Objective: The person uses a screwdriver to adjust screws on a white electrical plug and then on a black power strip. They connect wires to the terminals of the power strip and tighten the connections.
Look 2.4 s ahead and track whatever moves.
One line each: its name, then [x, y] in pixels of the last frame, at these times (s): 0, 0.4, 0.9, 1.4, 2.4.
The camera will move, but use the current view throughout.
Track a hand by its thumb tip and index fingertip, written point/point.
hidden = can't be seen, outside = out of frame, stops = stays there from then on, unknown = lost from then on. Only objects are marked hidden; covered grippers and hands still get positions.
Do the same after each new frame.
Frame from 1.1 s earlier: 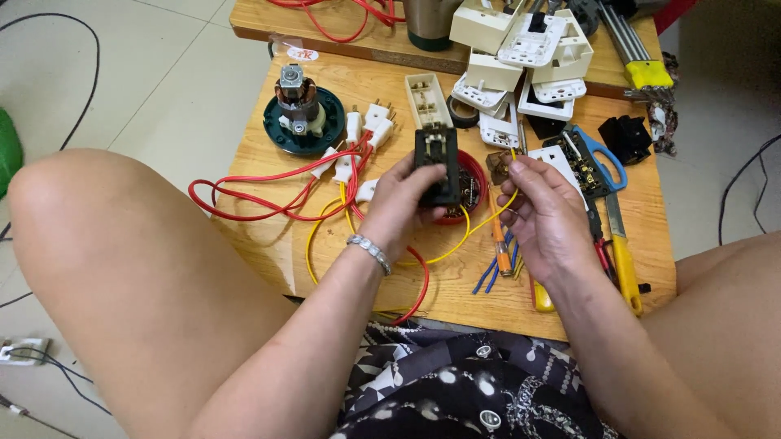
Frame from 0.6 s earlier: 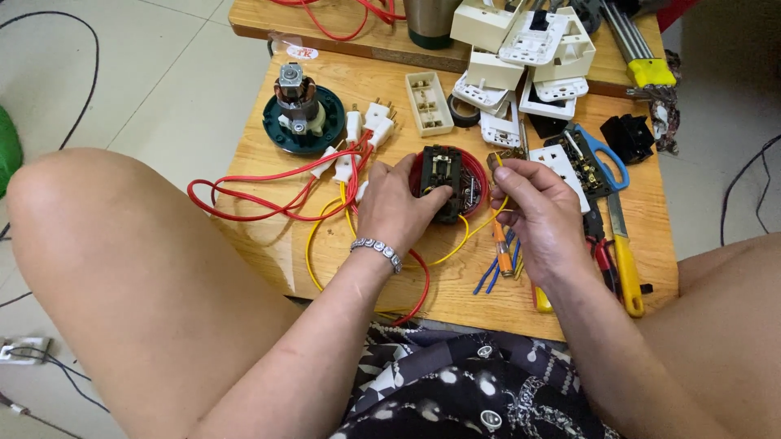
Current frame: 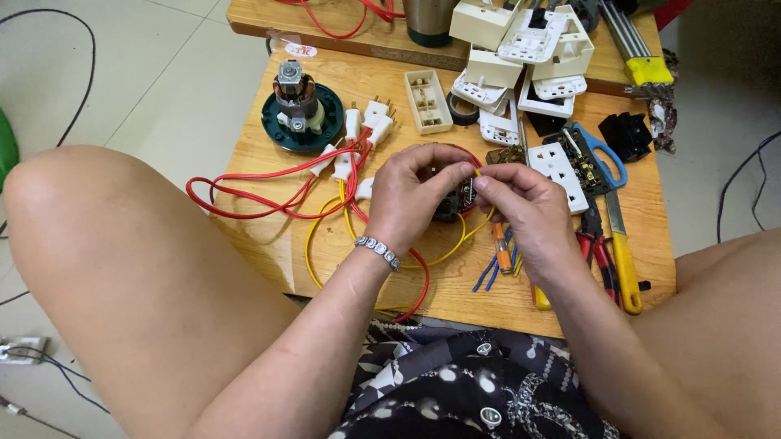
left hand: [471, 172]/[467, 157] [465, 171]/[465, 163] [467, 170]/[465, 161] [468, 167]/[466, 162] [464, 173]/[464, 175]
right hand: [480, 183]/[479, 175] [474, 186]/[481, 169] [483, 176]/[471, 180] [472, 185]/[474, 175] [485, 180]/[471, 190]

